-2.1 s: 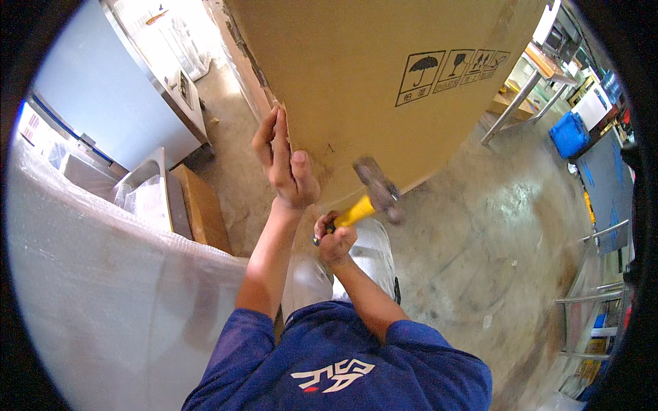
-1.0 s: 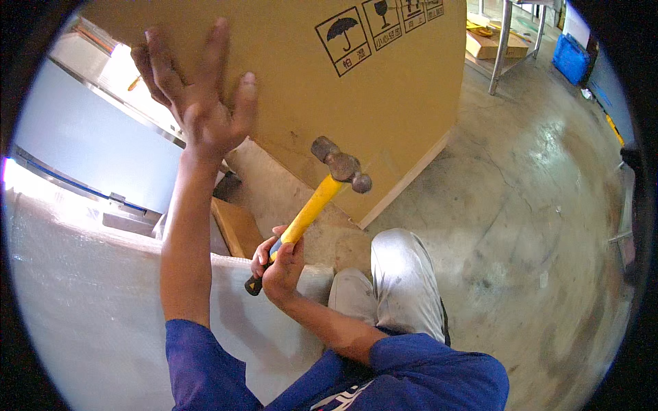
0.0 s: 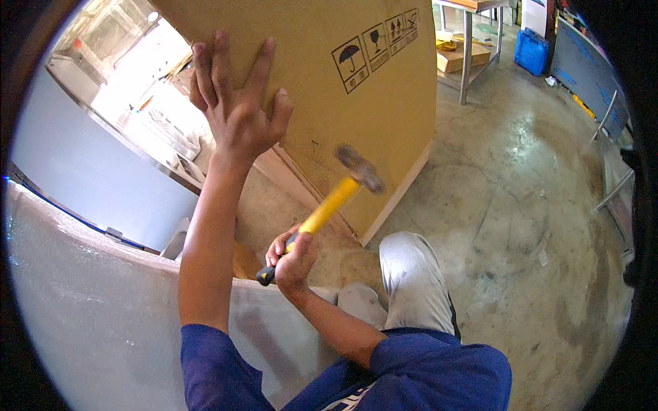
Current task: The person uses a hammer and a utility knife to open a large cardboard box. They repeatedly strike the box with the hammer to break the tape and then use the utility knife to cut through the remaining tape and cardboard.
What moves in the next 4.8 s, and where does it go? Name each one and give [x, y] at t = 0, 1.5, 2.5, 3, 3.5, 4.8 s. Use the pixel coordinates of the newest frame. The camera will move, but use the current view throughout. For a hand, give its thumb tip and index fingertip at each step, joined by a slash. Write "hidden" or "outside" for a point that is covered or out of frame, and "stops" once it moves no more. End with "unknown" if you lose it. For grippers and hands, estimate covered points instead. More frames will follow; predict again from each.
yellow-handled hammer: [326, 211] [324, 203] [338, 219] [334, 200] [353, 240] [358, 231]
left hand: [279, 90]/[276, 44] [299, 93]/[193, 71] [298, 95]/[197, 69] [297, 94]/[197, 68] [300, 91]/[234, 65] [295, 90]/[239, 65]
right hand: [310, 233]/[291, 232] [310, 226]/[293, 230] [306, 229]/[291, 231] [315, 226]/[297, 227] [326, 245]/[305, 235] [335, 238]/[312, 233]

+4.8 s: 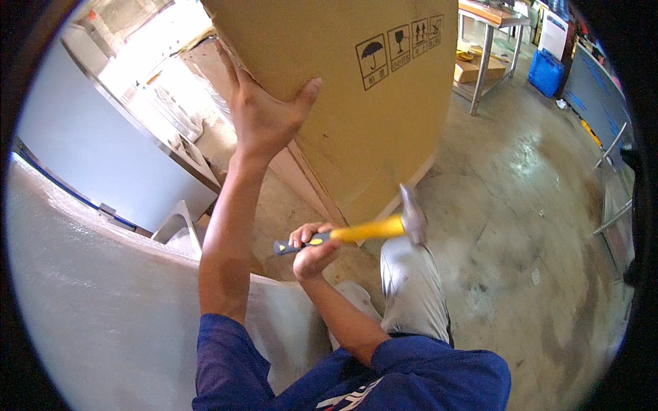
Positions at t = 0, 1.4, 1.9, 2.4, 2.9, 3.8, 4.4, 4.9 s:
yellow-handled hammer: [360, 232] [355, 244] [320, 194] [360, 227] [377, 225] [504, 206] [551, 376] [556, 99]
large cardboard box: [344, 103] [337, 109] [336, 102] [338, 102] [328, 101] [292, 8] stops
left hand: [313, 82]/[258, 50] [310, 84]/[251, 51] [307, 85]/[247, 49] [294, 93]/[243, 73] [263, 92]/[249, 91] [389, 269]/[384, 264] [419, 194]/[404, 197] [489, 112]/[478, 117]
right hand: [337, 238]/[312, 230] [323, 240]/[303, 228] [306, 220]/[290, 223] [343, 241]/[326, 246] [364, 234]/[351, 244] [489, 216]/[483, 232] [558, 356]/[559, 364] [550, 110]/[552, 123]

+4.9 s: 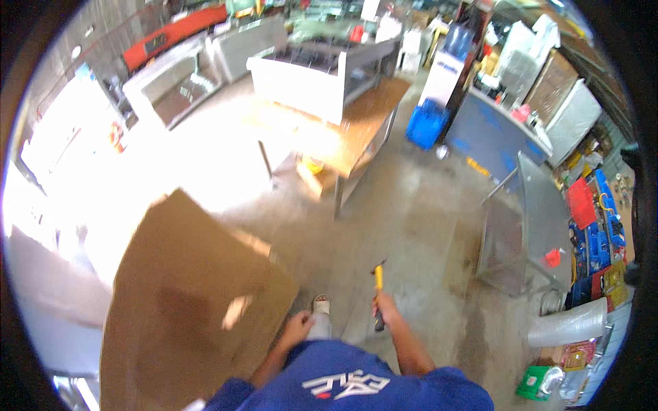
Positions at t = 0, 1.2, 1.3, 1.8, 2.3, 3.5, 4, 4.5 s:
yellow-handled hammer: [378, 288] [330, 138] [317, 137] [335, 135] stops
green and silver utility knife: [291, 121] [291, 121] [291, 121] [287, 122] [296, 159] [304, 240] [262, 208] [243, 239]
left hand: [315, 321]/[311, 315] [235, 78]/[222, 79] [252, 85]/[239, 86] [297, 80]/[276, 77] [312, 257]/[295, 248] [214, 332]/[183, 373] outside [172, 402]/outside
right hand: [374, 289]/[374, 300] [337, 143]/[340, 142] [313, 142]/[316, 142] [289, 132]/[294, 127] [300, 167]/[297, 171] [312, 255]/[310, 255] [266, 228]/[267, 233] [258, 228]/[259, 229]

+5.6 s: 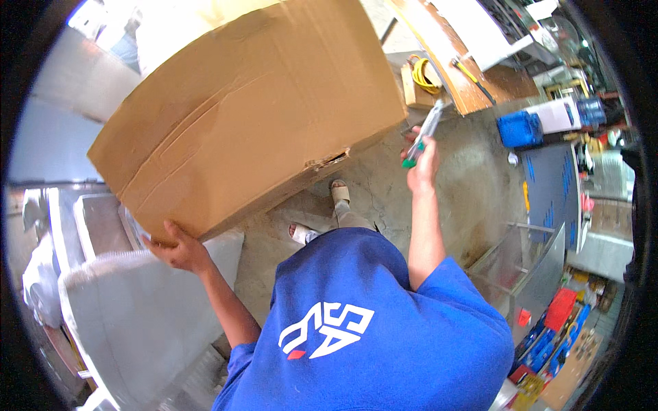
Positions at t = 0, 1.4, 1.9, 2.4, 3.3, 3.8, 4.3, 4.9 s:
green and silver utility knife: [425, 135] [362, 143] [355, 147] [358, 145] [348, 147] [316, 170] [324, 171] [325, 181]
large cardboard box: [252, 118] [253, 117] [261, 119] [261, 124] [269, 126] [267, 130] [275, 185] [231, 148]
left hand: [167, 218]/[143, 232] [369, 127]/[364, 119] [372, 125]/[367, 118] [385, 114]/[383, 106] [390, 111]/[388, 107] [389, 114]/[391, 105] [274, 168]/[299, 123] [191, 233]/[183, 213]
right hand: [423, 132]/[413, 130] [365, 156]/[358, 168] [353, 157]/[340, 173] [351, 151]/[334, 158] [335, 157]/[317, 163] [306, 180]/[292, 187] [315, 181]/[303, 189] [319, 183]/[307, 193]

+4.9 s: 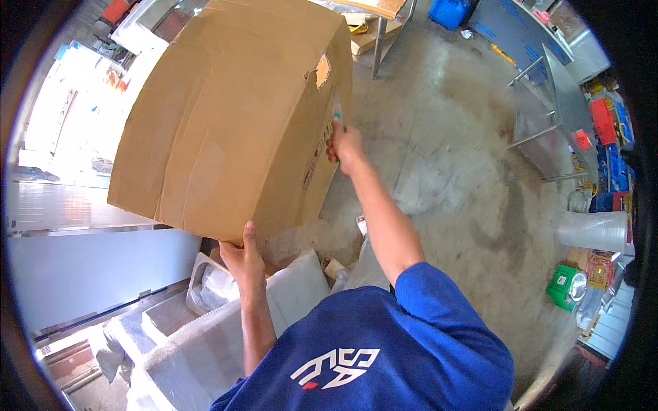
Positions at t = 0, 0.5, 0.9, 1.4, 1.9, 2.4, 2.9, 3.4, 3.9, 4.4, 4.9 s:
green and silver utility knife: [337, 115] [310, 202] [318, 261] [300, 223] [310, 216] [313, 218] [300, 225] [292, 217] [295, 210] [295, 207] [298, 202]
large cardboard box: [242, 123] [239, 141] [236, 161] [213, 186] [188, 223] [188, 223] [220, 183] [237, 152] [237, 145] [235, 140] [235, 137]
left hand: [250, 222]/[234, 216] [253, 213]/[245, 212] [264, 224]/[255, 223] [276, 221]/[266, 212] [232, 255]/[233, 249] [253, 266]/[247, 262] [274, 230]/[264, 232] [268, 232]/[257, 233] stops
right hand: [334, 120]/[332, 136] [311, 213]/[314, 230] [320, 271]/[324, 262] [315, 234]/[322, 213] [321, 226]/[332, 204] [322, 227]/[333, 208] [303, 234]/[315, 213] [304, 218]/[306, 194] [307, 211]/[306, 188] [308, 205]/[306, 184] [313, 198]/[308, 177]

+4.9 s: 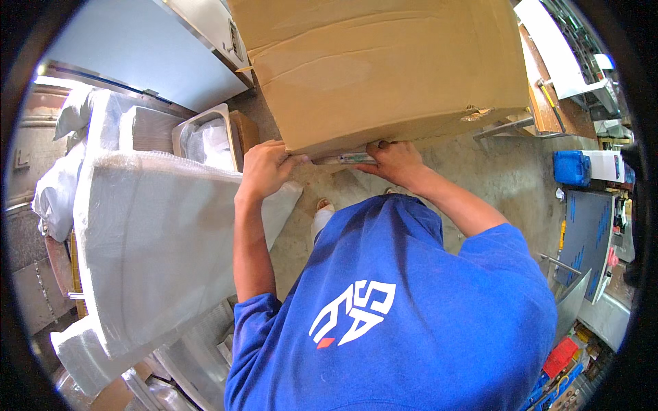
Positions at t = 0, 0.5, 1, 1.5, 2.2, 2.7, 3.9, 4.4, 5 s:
green and silver utility knife: [347, 158] [418, 148] [450, 158] [357, 201] [367, 179] [361, 174] [390, 149] [416, 176] [442, 150]
large cardboard box: [375, 72] [384, 80] [379, 80] [362, 88] [365, 88] [365, 88] [372, 83] [379, 83] [390, 71]
left hand: [303, 158]/[301, 149] [293, 161]/[290, 153] [294, 158]/[289, 152] [318, 136]/[313, 123] [317, 118]/[313, 104] [314, 109]/[309, 102] [311, 119]/[303, 111] [304, 119]/[299, 112] [298, 117]/[289, 106]
right hand: [361, 168]/[374, 151] [428, 159]/[443, 151] [449, 172]/[443, 171] [358, 203]/[346, 206] [360, 188]/[351, 192] [360, 186]/[370, 178] [406, 159]/[413, 148] [423, 167]/[418, 165] [456, 138]/[449, 136]

